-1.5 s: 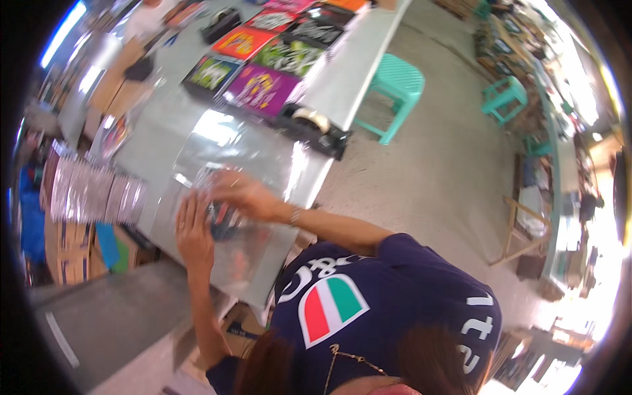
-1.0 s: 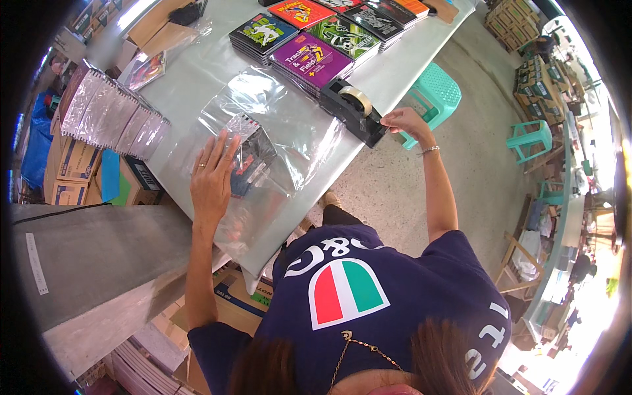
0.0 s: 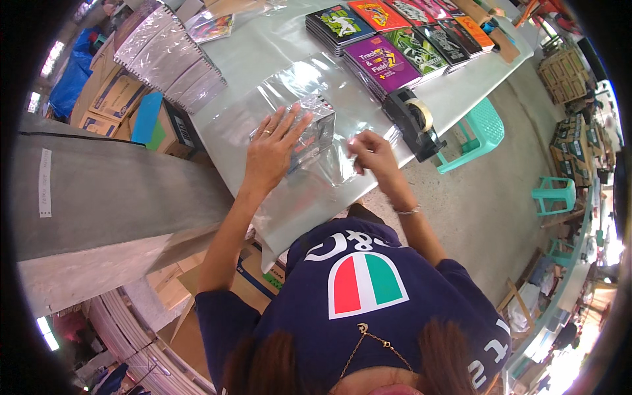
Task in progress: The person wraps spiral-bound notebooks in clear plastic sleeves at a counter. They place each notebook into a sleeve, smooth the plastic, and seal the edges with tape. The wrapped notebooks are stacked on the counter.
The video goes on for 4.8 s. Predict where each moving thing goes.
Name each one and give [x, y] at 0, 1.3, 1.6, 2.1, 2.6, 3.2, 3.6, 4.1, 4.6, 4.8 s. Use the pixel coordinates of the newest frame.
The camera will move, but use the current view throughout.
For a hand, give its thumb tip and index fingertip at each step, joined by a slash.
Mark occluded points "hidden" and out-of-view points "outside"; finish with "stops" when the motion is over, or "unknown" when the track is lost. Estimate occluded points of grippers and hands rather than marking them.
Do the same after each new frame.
plastic-wrapped notebook bundle with purple cover: [308, 133] [305, 133] [307, 129] [309, 165] [215, 75] [132, 13] [127, 21] stops
purple Track & Field notebook: [381, 62] [381, 62] [381, 62] [381, 62] [381, 62] [381, 62] [381, 62] [377, 64] [391, 37] [450, 47]
left hand: [294, 136]/[309, 115] [302, 139]/[312, 116] [299, 137]/[302, 112] [255, 185]/[270, 174] [193, 124]/[185, 121] [108, 33]/[114, 33] [84, 61]/[77, 66] [275, 57]/[262, 55] [382, 29]/[366, 24] [383, 45]/[369, 42]
right hand: [350, 141]/[350, 148] [309, 142]/[349, 105] [312, 149]/[341, 104] [339, 118]/[328, 134] [273, 63]/[263, 33] [206, 14]/outside [330, 33]/[323, 27] [396, 87]/[382, 72] [407, 44]/[400, 37] [464, 33]/[456, 30]

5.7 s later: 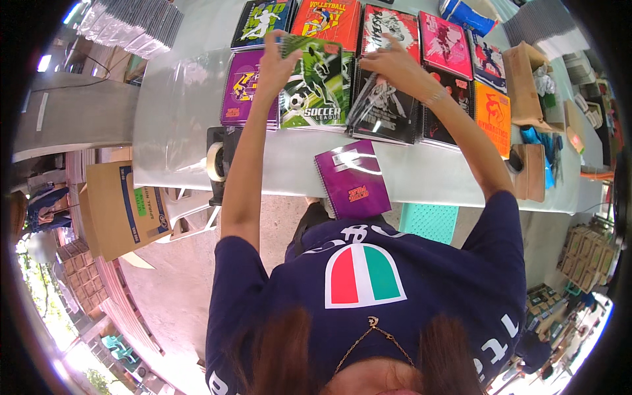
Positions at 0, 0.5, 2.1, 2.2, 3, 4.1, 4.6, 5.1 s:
green soccer notebook: [314, 84] [325, 179] [321, 154] [321, 154] [321, 154] hidden hidden hidden
black jiu-jitsu notebook: [383, 102] [373, 185] [312, 169] stops
navy and white sports notebook: [488, 61] [488, 61] [489, 58] [492, 63] [489, 107] hidden hidden hidden
pink tennis notebook: [443, 42] [443, 42] [443, 42] [443, 42] [439, 33] [351, 215] stops
red and white wrestling notebook: [390, 30] [390, 30] [390, 30] [390, 30] [389, 38] [436, 34] [376, 104] [324, 168]
orange-red volleyball notebook: [325, 22] [325, 22] [325, 22] [325, 22] [325, 22] [316, 29] [358, 151] [369, 161]
blue badminton notebook: [263, 22] [263, 22] [263, 22] [263, 22] [263, 22] [263, 22] [263, 22] [279, 20]
left hand: [301, 54]/[282, 35] [287, 149]/[273, 128] [369, 141]/[354, 100] [386, 125]/[378, 85] outside [285, 11]/[272, 5] [295, 107]/[277, 90] [248, 18]/[232, 13]
right hand: [379, 79]/[362, 63] [366, 191]/[378, 184] [483, 79]/[497, 79] [491, 82]/[505, 85] [533, 109]/[533, 101] [452, 29]/[472, 15] [417, 130]/[412, 120] [377, 185]/[404, 163]

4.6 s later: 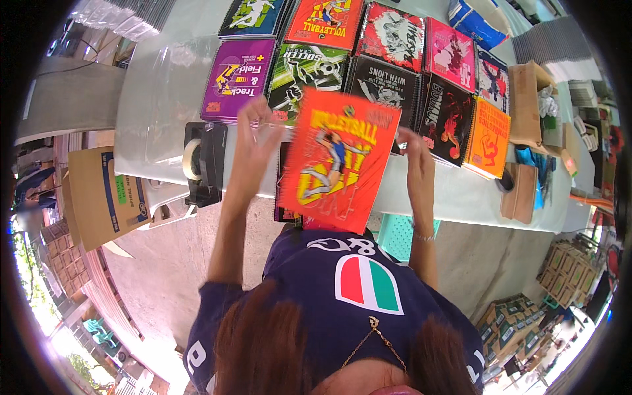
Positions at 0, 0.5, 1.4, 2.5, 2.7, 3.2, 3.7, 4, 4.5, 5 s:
red and white wrestling notebook: [362, 111] [302, 173] [302, 173] hidden hidden hidden hidden hidden hidden hidden
orange-red volleyball notebook: [339, 160] [351, 166] [352, 159] hidden hidden hidden hidden hidden hidden hidden
blue badminton notebook: [253, 15] [271, 10] outside hidden hidden hidden hidden hidden hidden hidden
stack of spiral notebooks with blue cover: hidden hidden hidden [316, 208] [259, 203] [121, 134] [133, 123] [133, 120] [139, 119] [142, 120]
left hand: [273, 111]/[256, 90] [237, 6]/outside [219, 2]/outside [292, 204]/[297, 174] [222, 208]/[229, 149] [121, 145]/[118, 115] [129, 139]/[129, 104] [129, 137]/[131, 104] [133, 136]/[133, 110] [137, 139]/[132, 113]
right hand: [404, 144]/[400, 131] [357, 194]/[387, 174] [380, 237]/[399, 230] [344, 215]/[351, 197] [299, 223]/[320, 198] [139, 150]/[149, 112] [155, 135]/[166, 103] [158, 132]/[162, 117] [162, 135]/[168, 120] [164, 141]/[168, 130]

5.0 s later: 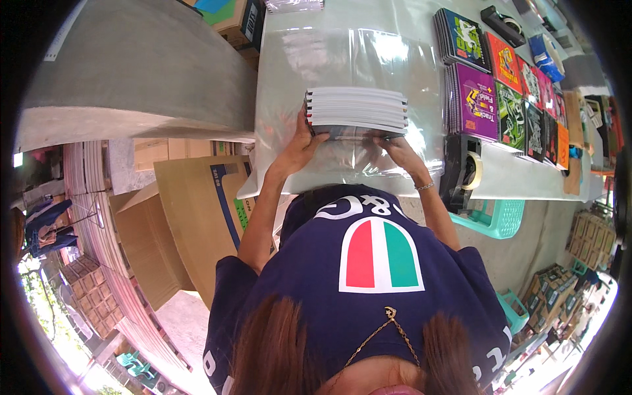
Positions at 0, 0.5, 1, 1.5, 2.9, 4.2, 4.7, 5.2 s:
stack of spiral notebooks with blue cover: [355, 113] [352, 100] [353, 93] stops
clear plastic wrapping sheet: [348, 101] [348, 101] [348, 101] [348, 101] [352, 112] [352, 113] [351, 112] [352, 104]
left hand: [327, 138]/[312, 101] [330, 113]/[317, 95] [332, 93]/[329, 96] [313, 96]/[301, 94] [264, 125]/[264, 122] [274, 143]/[285, 147] [268, 144]/[276, 149] [271, 94]/[271, 87]
right hand: [373, 144]/[368, 131] [381, 121]/[383, 100] [378, 104]/[375, 101] [392, 106]/[404, 97] [438, 132]/[444, 134] [430, 145]/[433, 135] [431, 149]/[435, 137] [424, 119]/[434, 107]

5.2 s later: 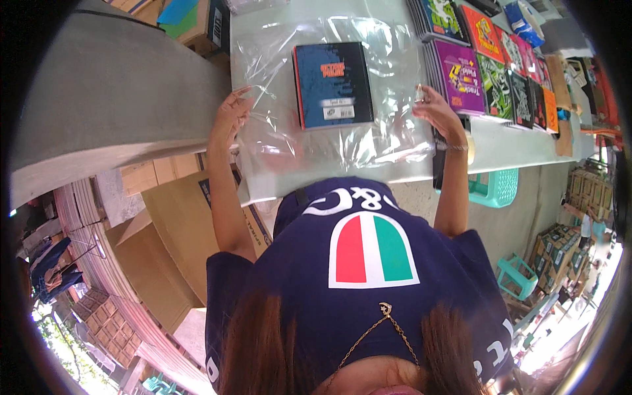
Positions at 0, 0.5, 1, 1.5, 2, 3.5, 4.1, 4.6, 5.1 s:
left hand: [248, 97]/[248, 90] [254, 75]/[259, 63] [268, 73]/[271, 64] [294, 63]/[296, 73] [326, 72]/[322, 79] [322, 109]/[322, 64] [342, 117]/[339, 63] [336, 103]/[329, 51] [319, 89]/[316, 66]
right hand: [410, 100]/[418, 86] [403, 79]/[400, 66] [392, 68]/[396, 74] [361, 63]/[364, 70] [344, 72]/[346, 77] [336, 67]/[336, 70] [342, 73]/[343, 79] [339, 95]/[334, 68] [337, 94]/[343, 65]

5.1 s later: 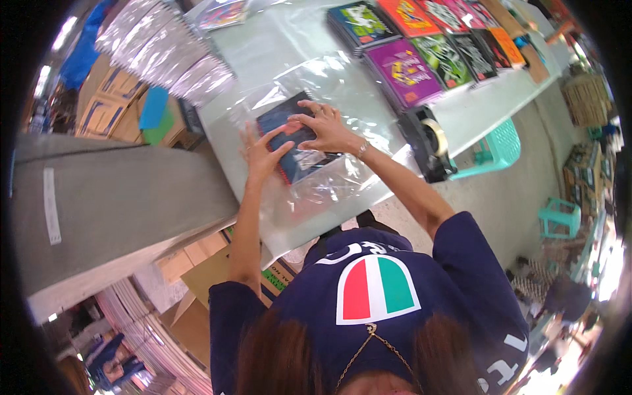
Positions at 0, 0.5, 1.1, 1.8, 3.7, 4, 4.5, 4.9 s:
stack of spiral notebooks with blue cover: [298, 137] [296, 138] [294, 138] [297, 137] [290, 148] [292, 153] [291, 150] [293, 161]
clear plastic wrapping sheet: [298, 138] [297, 139] [295, 140] [299, 139] [289, 144] [290, 148] [287, 142] [290, 152]
strip of clear tape: hidden [441, 160] [450, 189] [284, 129] hidden hidden hidden hidden
right hand: [303, 146]/[296, 119] [447, 163]/[446, 167] [454, 185]/[455, 188] [285, 136]/[291, 130] [318, 150]/[303, 130] [309, 143]/[301, 131] [297, 129]/[287, 122] [310, 151]/[287, 135]

